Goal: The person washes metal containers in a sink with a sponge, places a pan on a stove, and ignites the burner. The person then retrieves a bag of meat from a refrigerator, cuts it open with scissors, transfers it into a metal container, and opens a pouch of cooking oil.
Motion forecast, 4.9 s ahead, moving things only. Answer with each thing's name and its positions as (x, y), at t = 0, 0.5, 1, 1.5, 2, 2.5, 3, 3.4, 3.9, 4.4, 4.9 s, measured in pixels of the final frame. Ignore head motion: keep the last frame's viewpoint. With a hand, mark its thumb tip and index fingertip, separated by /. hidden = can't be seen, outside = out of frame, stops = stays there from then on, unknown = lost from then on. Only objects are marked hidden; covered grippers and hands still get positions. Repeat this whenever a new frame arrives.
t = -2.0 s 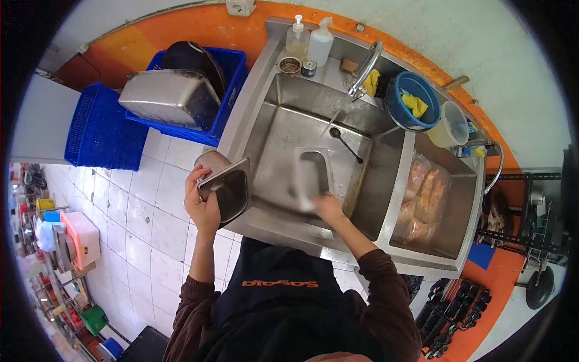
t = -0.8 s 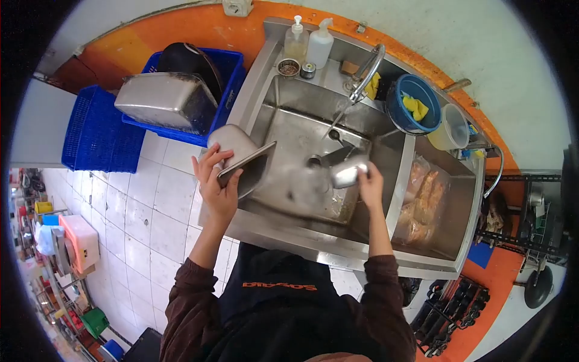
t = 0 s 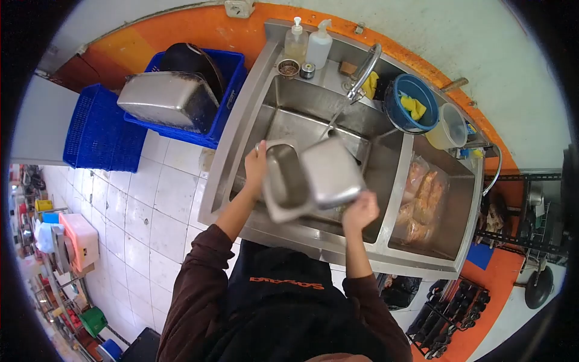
deep rectangular steel container: (286, 179) (279, 188) (274, 150) (283, 153) (266, 169) (257, 181) (249, 190) (241, 201) (224, 203) (202, 205) (197, 211)
deep rectangular steel container: (331, 172) (284, 184) (284, 157) (292, 163) (276, 180) (267, 193) (259, 201) (250, 212) (232, 216) (214, 220) (210, 227)
black measuring spoons: (343, 145) (343, 145) (343, 145) (343, 145) (336, 156) (328, 168) (319, 181) (318, 190) (300, 187) (312, 140) (313, 172)
rectangular steel lid: hidden hidden hidden (326, 146) (312, 165) (309, 162) (296, 137) stops
left hand: (265, 146)/(269, 152) (257, 160)/(267, 157) (283, 181)/(279, 186) (285, 175)/(282, 181) (267, 183)/(266, 189) (256, 193)/(255, 203) (245, 202)/(247, 213) (237, 216)/(240, 225) (219, 220)/(219, 221) (194, 222)/(192, 218) (190, 236)/(188, 222)
right hand: (361, 192)/(357, 193) (295, 202)/(298, 185) (314, 177)/(313, 172) (338, 151)/(340, 147) (316, 181)/(315, 171) (316, 182)/(312, 172) (302, 192)/(300, 189) (305, 196)/(306, 192) (298, 192)/(300, 191) (311, 129)/(306, 135) (318, 161)/(309, 167)

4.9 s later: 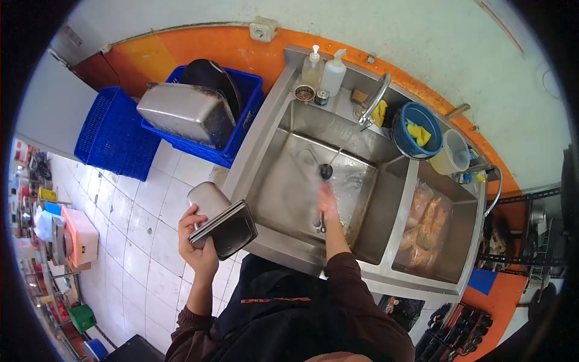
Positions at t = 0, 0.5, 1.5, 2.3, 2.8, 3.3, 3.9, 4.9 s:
deep rectangular steel container: (215, 214) (212, 220) (210, 217) (213, 220) (216, 218) (257, 186) (302, 195) (217, 225)
deep rectangular steel container: (226, 230) (222, 237) (221, 234) (222, 236) (225, 235) (273, 196) (304, 195) (214, 230)
black measuring spoons: (324, 192) (320, 192) (325, 193) (315, 192) (323, 197) (351, 194) (312, 188) (228, 249)
left hand: (205, 236)/(205, 222) (201, 242)/(201, 228) (199, 239)/(199, 222) (203, 241)/(203, 225) (207, 240)/(209, 223) (251, 202)/(253, 202) (284, 180)/(284, 168) (193, 234)/(194, 220)
right hand: (328, 182)/(320, 187) (323, 181)/(319, 187) (321, 196)/(325, 195) (314, 188)/(310, 188) (320, 190)/(321, 191) (351, 205)/(353, 199) (335, 196)/(333, 194) (299, 191)/(297, 185)

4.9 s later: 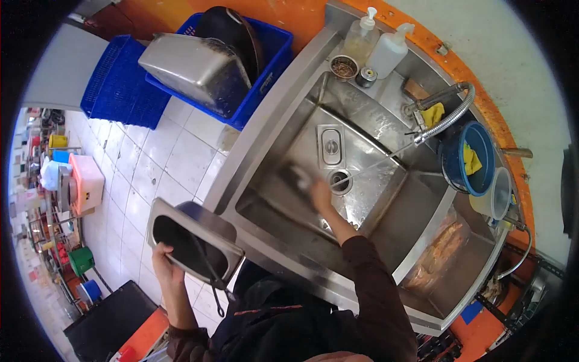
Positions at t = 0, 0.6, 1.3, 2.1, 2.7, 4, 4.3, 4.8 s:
deep rectangular steel container: (199, 237) (182, 241) (188, 246) (219, 235) (272, 220) (195, 228) (182, 231) (180, 232)
deep rectangular steel container: (194, 243) (179, 247) (185, 251) (219, 238) (274, 220) (190, 237) (177, 239) (176, 238)
black measuring spoons: (208, 270) (196, 276) (202, 279) (232, 267) hidden (206, 289) (195, 293) (194, 287)
rectangular steel lid: (301, 179) (337, 193) (346, 198) (391, 223) (271, 296) (172, 257) (161, 261) (159, 255)
rectangular steel lid: (331, 147) (331, 147) (331, 147) (331, 147) (331, 147) (305, 192) (342, 192) (350, 194)
left hand: (169, 248)/(172, 230) (150, 252)/(152, 231) (156, 252)/(160, 231) (193, 236)/(191, 209) (267, 217)/(272, 199) (160, 248)/(165, 230) (145, 250)/(152, 231) (139, 242)/(147, 225)
right hand: (312, 187)/(311, 179) (346, 204)/(347, 195) (353, 207)/(358, 200) (383, 242)/(387, 237) (275, 289)/(285, 277) (319, 201)/(322, 190) (338, 205)/(344, 192) (357, 214)/(358, 200)

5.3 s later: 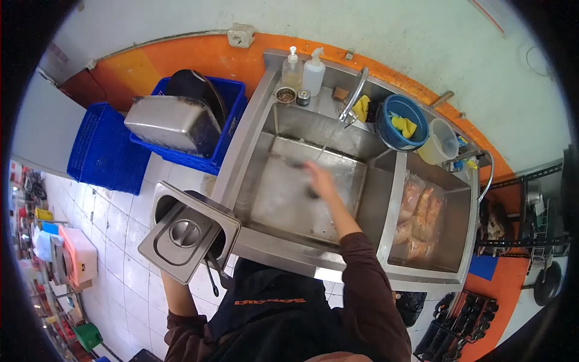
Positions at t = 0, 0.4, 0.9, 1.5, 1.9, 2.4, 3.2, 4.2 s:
deep rectangular steel container: (199, 215) (237, 205) (279, 198) (262, 236) (255, 277) (359, 337) (456, 351) (508, 271)
deep rectangular steel container: (196, 221) (237, 206) (281, 198) (263, 239) (252, 282) (358, 338) (455, 351) (508, 271)
black measuring spoons: (213, 269) (258, 250) (263, 273) (269, 299) (273, 315) (342, 361) outside (505, 281)
rectangular steel lid: (181, 241) (232, 214) (238, 232) (246, 254) (244, 297) (346, 343) (454, 352) (507, 271)
rectangular steel lid: (291, 165) (356, 216) (298, 214) (245, 247) (241, 290) (337, 329) (449, 347) (503, 270)
left hand: (170, 219)/(177, 209) (208, 198)/(217, 189) (270, 193)/(286, 183) (239, 239)/(253, 229) (236, 286)/(249, 275) (352, 334)/(362, 330) (463, 343)/(464, 342) (513, 252)/(514, 251)
right hand: (312, 176)/(305, 168) (368, 202)/(366, 196) (298, 211)/(301, 208) (344, 128)/(342, 126) (362, 150)/(363, 136) (364, 355)/(364, 358) outside/(434, 361) (500, 244)/(500, 243)

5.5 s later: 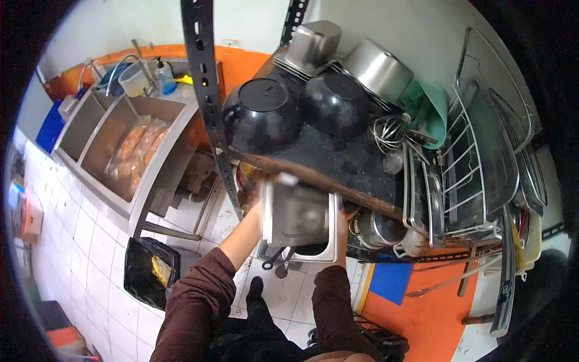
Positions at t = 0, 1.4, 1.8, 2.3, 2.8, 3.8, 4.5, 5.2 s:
deep rectangular steel container: (300, 224) (233, 270) (99, 326) hidden hidden hidden hidden hidden
deep rectangular steel container: (300, 224) (233, 270) (99, 326) hidden hidden hidden hidden hidden
black measuring spoons: (279, 257) (222, 301) (112, 349) (63, 335) hidden hidden hidden hidden
rectangular steel lid: (295, 217) (226, 271) (100, 329) hidden hidden hidden hidden hidden
rectangular steel lid: (298, 214) (228, 270) (99, 328) hidden hidden hidden hidden hidden
small black frying pan: hidden (314, 324) (191, 320) (67, 277) (53, 259) hidden hidden hidden
left hand: (283, 174)/(294, 173) (216, 243)/(226, 241) (86, 313)/(87, 310) unknown
right hand: (333, 210)/(338, 206) (311, 349)/(319, 341) (202, 338)/(204, 330) (68, 281)/(69, 276) (51, 251)/(50, 252) unknown

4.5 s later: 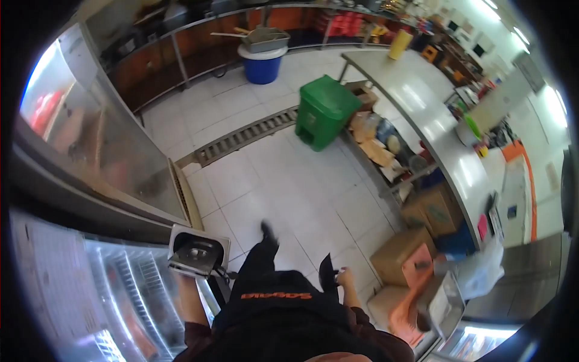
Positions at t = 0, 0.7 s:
deep rectangular steel container: (199, 226) (248, 47)
deep rectangular steel container: (199, 226) (248, 47)
black measuring spoons: (213, 256) (258, 55)
rectangular steel lid: (191, 232) (243, 48)
rectangular steel lid: (193, 229) (244, 48)
small black frying pan: (327, 275) (325, 48)
right hand: (338, 273)/(341, 268) (334, 44)/(333, 43)

